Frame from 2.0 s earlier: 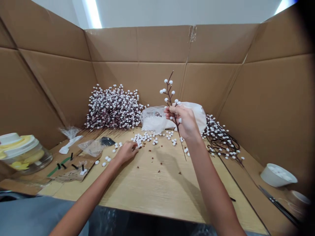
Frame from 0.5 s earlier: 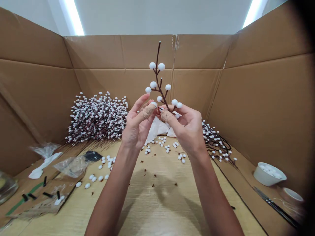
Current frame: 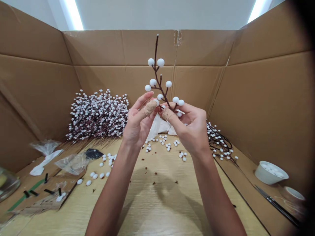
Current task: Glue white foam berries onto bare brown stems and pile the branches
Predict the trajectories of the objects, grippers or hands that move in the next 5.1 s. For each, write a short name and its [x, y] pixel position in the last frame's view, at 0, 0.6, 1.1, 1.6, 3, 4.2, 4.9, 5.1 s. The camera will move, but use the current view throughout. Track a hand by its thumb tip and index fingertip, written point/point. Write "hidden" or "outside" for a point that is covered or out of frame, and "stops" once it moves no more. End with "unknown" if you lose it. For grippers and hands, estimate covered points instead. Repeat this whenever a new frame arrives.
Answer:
brown branch with white berries: [166, 100] [169, 102] [169, 103] [169, 101] [170, 103] [187, 108] [186, 119] [186, 118]
white foam berry: [156, 102] [158, 104] [160, 105] [158, 103] [166, 108] hidden hidden hidden
left hand: [157, 104]/[152, 95] [163, 109]/[154, 102] [161, 104]/[155, 102] [161, 107]/[154, 100] [168, 112]/[163, 104] [194, 151]/[188, 150] [182, 151]/[183, 155] [181, 150]/[183, 154]
right hand: [163, 109]/[160, 107] [165, 109]/[162, 112] [165, 108]/[161, 112] [165, 109]/[161, 110] [168, 111]/[165, 118] [182, 96]/[179, 96] [191, 97]/[185, 100] [190, 98]/[184, 100]

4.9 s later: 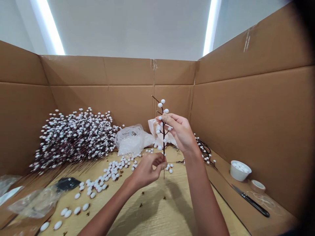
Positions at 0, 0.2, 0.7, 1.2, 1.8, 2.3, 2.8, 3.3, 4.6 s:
brown branch with white berries: [164, 133] [164, 132] [160, 135] [148, 144] [149, 143] [154, 137] [151, 138] [150, 140] [148, 141]
white foam berry: hidden hidden hidden hidden [120, 146] [136, 128] [130, 127] [132, 125] [134, 126]
left hand: [165, 165]/[167, 168] [164, 163]/[166, 167] [138, 164]/[140, 160] [118, 182]/[120, 180] [118, 147]/[120, 143] [133, 127]/[137, 118] [128, 128]/[128, 120] [131, 126]/[134, 120] [136, 128]/[135, 127]
right hand: [162, 116]/[159, 118] [162, 116]/[159, 118] [155, 122]/[155, 125] [142, 132]/[142, 133] [143, 132]/[143, 133] [150, 125]/[149, 125] [147, 127]/[147, 131] [143, 128]/[146, 131] [140, 130]/[145, 136]

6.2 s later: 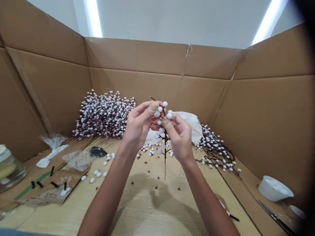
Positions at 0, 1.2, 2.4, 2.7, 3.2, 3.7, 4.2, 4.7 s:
brown branch with white berries: [165, 131] [129, 137] [157, 151] [155, 153] [153, 154] [151, 153] [150, 155] [151, 149]
white foam berry: hidden hidden [179, 123] [176, 128] [171, 129] [168, 128] [168, 127] [157, 110]
left hand: [159, 105]/[162, 105] [136, 108]/[139, 111] [174, 136]/[173, 138] [170, 139]/[170, 140] [166, 137]/[168, 137] [166, 135]/[166, 137] [166, 133]/[166, 135] [159, 121]/[159, 121]
right hand: [162, 119]/[162, 121] [129, 151]/[132, 150] [182, 126]/[177, 120] [180, 131]/[175, 124] [173, 131]/[170, 126] [170, 130]/[167, 125] [168, 129]/[167, 124] [173, 150]/[161, 127]

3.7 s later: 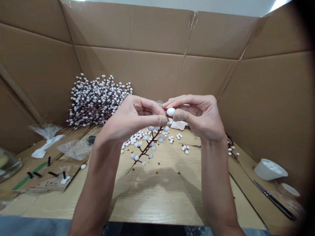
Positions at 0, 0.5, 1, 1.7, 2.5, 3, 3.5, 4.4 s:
brown branch with white berries: [151, 142] [149, 143] [150, 137] [139, 105] hidden hidden hidden hidden
white foam berry: [171, 111] [170, 110] [156, 90] [131, 77] hidden hidden hidden hidden
left hand: [168, 121]/[168, 122] [168, 119]/[168, 121] [158, 103]/[159, 104] [139, 91]/[129, 88] [147, 100]/[143, 102] [155, 95]/[147, 100] [169, 97]/[162, 115] [168, 100]/[159, 117]
right hand: [173, 114]/[169, 109] [171, 114]/[168, 107] [175, 137]/[161, 113] [126, 132]/[132, 137] unknown

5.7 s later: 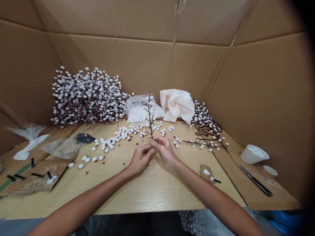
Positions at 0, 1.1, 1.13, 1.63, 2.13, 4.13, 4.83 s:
bare brown stem: [150, 119] [152, 121] [152, 121] [152, 121] [152, 121] [156, 120] [157, 120]
small black glue applicator: [217, 181] [217, 181] [217, 181] [217, 181] [217, 181] [217, 181] [219, 172]
left hand: [157, 149]/[156, 156] [154, 151]/[155, 157] [154, 151]/[155, 157] [154, 151]/[155, 156] [154, 152]/[156, 156] [158, 150]/[157, 151] [158, 150]/[157, 150]

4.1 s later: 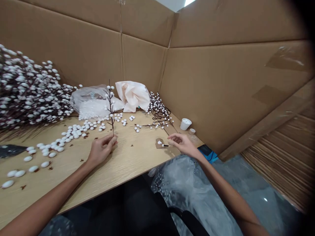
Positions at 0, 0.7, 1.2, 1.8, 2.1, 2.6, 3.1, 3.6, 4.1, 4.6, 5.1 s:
bare brown stem: [112, 113] [113, 113] [108, 114] [105, 116] [107, 116] [107, 115] [107, 114] [108, 114] [118, 117] stops
small black glue applicator: [166, 146] [166, 142] [150, 121] [117, 121] [115, 124] [116, 121] [116, 123] [122, 117] [132, 108] [129, 111] [130, 111]
left hand: [118, 139]/[118, 141] [118, 140]/[118, 140] [116, 140]/[117, 142] [115, 140]/[116, 145] [116, 142]/[118, 144] [116, 141]/[117, 144] [116, 141]/[118, 144] [117, 141]/[118, 145] [121, 145]/[123, 147] stops

